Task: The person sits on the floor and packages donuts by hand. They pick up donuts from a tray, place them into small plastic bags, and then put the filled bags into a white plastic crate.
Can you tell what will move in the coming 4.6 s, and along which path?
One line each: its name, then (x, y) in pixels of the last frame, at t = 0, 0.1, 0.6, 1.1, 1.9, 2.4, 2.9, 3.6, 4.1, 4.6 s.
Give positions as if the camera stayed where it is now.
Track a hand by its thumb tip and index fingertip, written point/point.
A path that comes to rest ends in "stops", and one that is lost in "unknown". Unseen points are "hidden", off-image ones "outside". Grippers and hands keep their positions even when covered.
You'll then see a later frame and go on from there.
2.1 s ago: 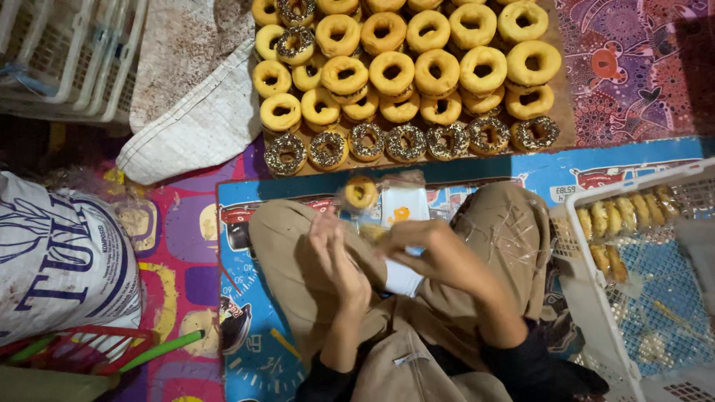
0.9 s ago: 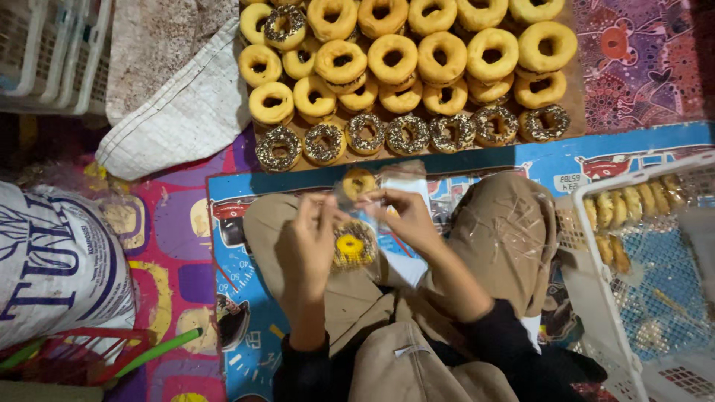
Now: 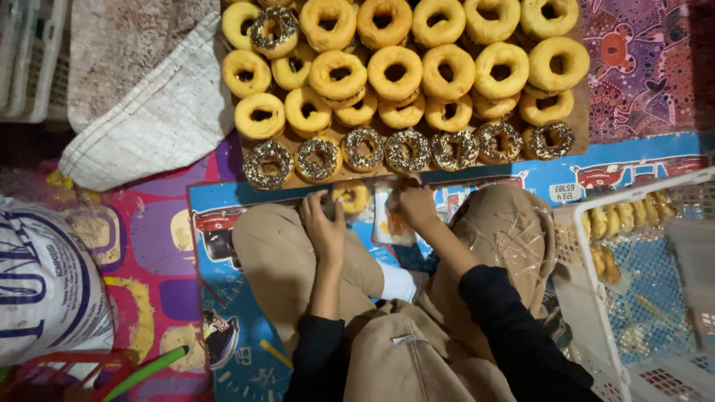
chocolate sprinkle donut: (268, 165) (268, 165) (268, 165) (268, 165) (298, 240) (299, 247) (406, 339) (351, 348) (298, 248) (347, 189)
clear plastic bag with yellow logo: (397, 220) (397, 221) (424, 203) (233, 245) (295, 230) (303, 240) (405, 320) (352, 333) (299, 248) (347, 191)
left hand: (340, 197)/(326, 192) (342, 202)/(325, 191) (450, 266)/(455, 242) (196, 251)/(206, 242) (257, 230)/(253, 199) (295, 254)/(310, 206) (405, 314)/(390, 305) (328, 346)/(322, 342) (281, 255)/(277, 264) (338, 199)/(323, 194)
right hand: (398, 203)/(403, 198) (402, 202)/(404, 201) (422, 232)/(417, 205) (266, 191)/(286, 130) (324, 281)/(314, 229) (356, 290)/(350, 270) (436, 309)/(433, 283) (491, 250)/(487, 223) (329, 242)/(326, 256) (353, 202)/(361, 211)

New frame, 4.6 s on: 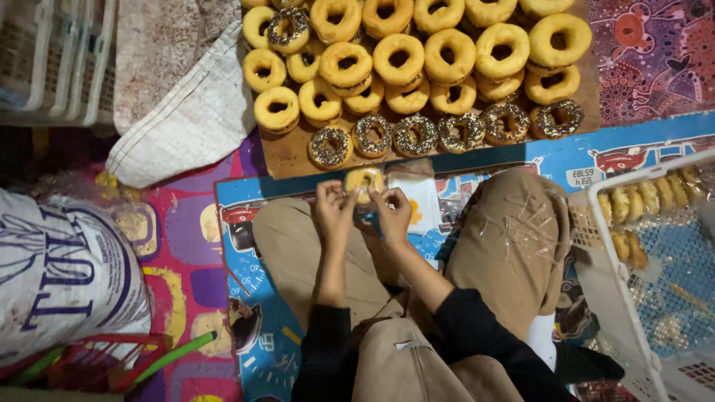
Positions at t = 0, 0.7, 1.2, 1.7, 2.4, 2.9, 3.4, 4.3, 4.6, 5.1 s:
bagged chocolate sprinkle donut: hidden hidden (560, 252) (627, 239) (696, 225) stops
chocolate sprinkle donut: (364, 183) (363, 190) (549, 272) outside (712, 221) stops
stack of bagged donuts: hidden hidden (577, 223) (670, 234) stops
chocolate sprinkle donut: (556, 118) (556, 118) (556, 118) (556, 118) (556, 118) (556, 118) (556, 118) (556, 118) (556, 118) (567, 136)
clear plastic bag with yellow logo: (364, 185) (362, 193) (544, 274) outside (713, 222) stops
clear plastic bag with yellow logo: (418, 204) (418, 204) (418, 204) (418, 204) (418, 204) (418, 204) (406, 203) (446, 194) (390, 208) (377, 206)
left hand: (355, 191)/(341, 187) (366, 186)/(366, 189) (568, 296)/(548, 206) (532, 251)/(514, 196) (475, 234)/(471, 207) (459, 244)/(457, 219) (408, 252)/(392, 233) (432, 226)/(409, 191) (359, 195)/(370, 192) (350, 201)/(368, 198)
right hand: (370, 195)/(378, 204) (378, 194)/(372, 190) (571, 285)/(577, 229) (657, 237)/outside outside outside/(696, 214) (412, 218)/(407, 199) (431, 239)/(429, 205) (542, 154)/(575, 123) (566, 160)/(593, 130)

